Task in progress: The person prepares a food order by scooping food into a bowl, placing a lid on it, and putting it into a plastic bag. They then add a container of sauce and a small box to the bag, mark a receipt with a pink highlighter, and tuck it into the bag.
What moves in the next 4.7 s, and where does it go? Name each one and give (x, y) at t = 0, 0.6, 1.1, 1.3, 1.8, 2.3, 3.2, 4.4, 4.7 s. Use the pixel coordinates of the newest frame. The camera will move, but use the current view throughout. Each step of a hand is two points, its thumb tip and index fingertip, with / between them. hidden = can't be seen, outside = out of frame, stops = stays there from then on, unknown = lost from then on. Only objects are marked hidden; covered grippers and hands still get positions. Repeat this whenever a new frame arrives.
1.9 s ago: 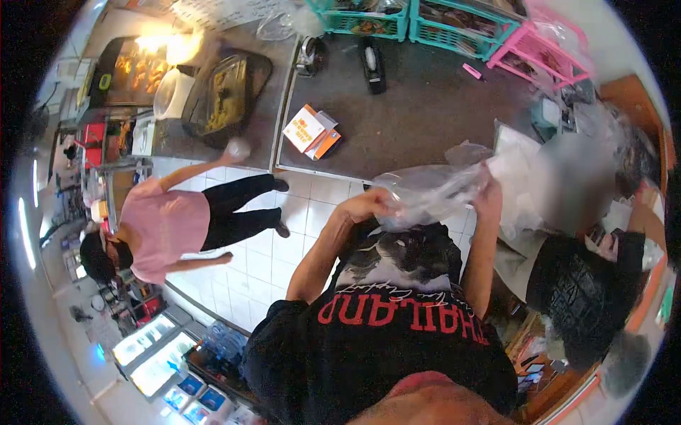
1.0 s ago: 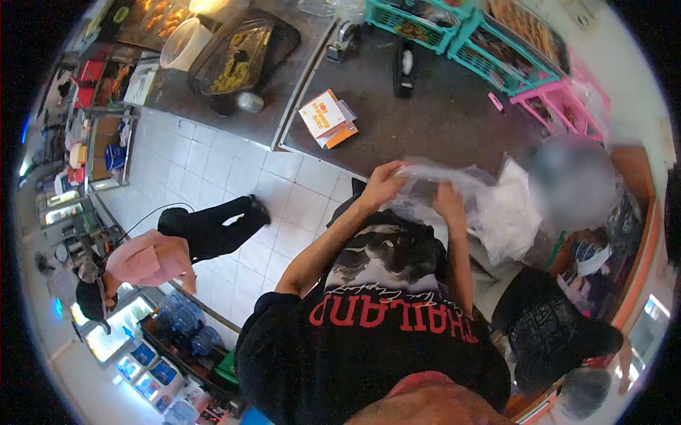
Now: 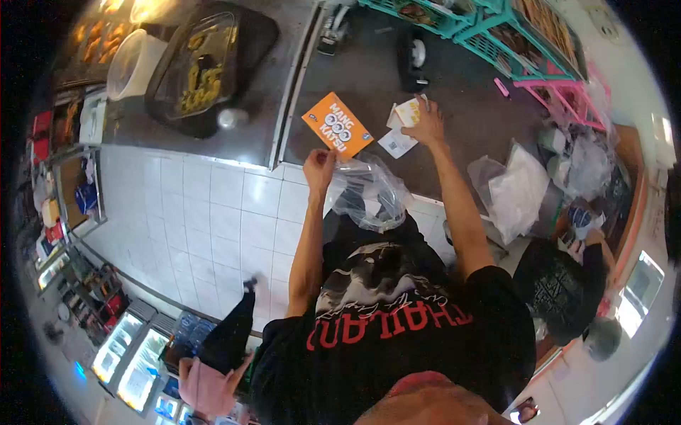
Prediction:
clear plastic bag: (368, 193) (409, 204) (417, 208) (428, 211) (418, 209) (430, 199) (421, 207) (412, 204) (411, 204)
small white box with yellow lettering: (408, 113) (439, 131) (457, 127) stops
white paper receipt: (397, 141) (411, 147) (409, 155) (428, 151) (414, 138) (416, 133) (420, 144) (415, 135) (416, 141)
pink highlighter: (501, 87) (501, 87) (501, 87) (501, 87) (501, 87) (501, 87) (501, 87) (426, 155) (431, 153)
left hand: (334, 152)/(331, 155) (403, 156)/(399, 154) (406, 167)/(405, 168) (420, 166)/(418, 167) (394, 204)/(391, 194) (415, 163)/(417, 153) (413, 166)/(419, 157) (407, 168)/(414, 157) (407, 168)/(415, 157)
right hand: (405, 130)/(418, 94) (440, 145)/(455, 108) (444, 150)/(450, 155) (440, 162)/(435, 157) (421, 142)/(427, 139) (424, 151)/(435, 143) (506, 111)/(511, 106) (420, 155)/(424, 149) (424, 152)/(426, 147)

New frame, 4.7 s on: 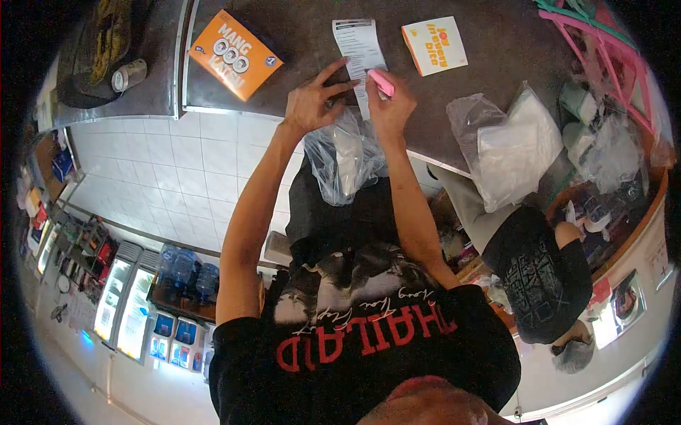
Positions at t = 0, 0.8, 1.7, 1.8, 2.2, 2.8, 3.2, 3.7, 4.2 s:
clear plastic bag: (343, 156) (344, 157) (343, 159) (343, 159) (343, 159) (344, 164) (288, 156) (227, 179) (191, 149)
orange Mang Katsu box: (235, 55) (235, 55) (235, 55) (235, 55) (235, 55) (235, 55) (235, 55) (230, 55) (265, 52)
white paper receipt: (361, 62) (361, 64) (361, 59) (361, 60) (360, 56) (358, 52) (374, 42) stops
pink highlighter: (381, 82) (385, 80) (355, 83) (368, 76) (357, 76) (417, 102) stops
left hand: (341, 102)/(354, 85) (339, 105)/(353, 88) (339, 105)/(350, 90) (340, 104)/(351, 90) (339, 104)/(352, 92) (328, 128)/(330, 93) (264, 161)/(264, 128) (180, 213)/(188, 207) (161, 153)/(167, 130)
right hand: (368, 80)/(373, 72) (379, 93)/(386, 82) (357, 97)/(363, 87) (366, 90)/(373, 80) (359, 89)/(357, 74) (378, 99)/(375, 82) (309, 159)/(312, 141) (210, 91)/(238, 29) (248, 74)/(270, 25)

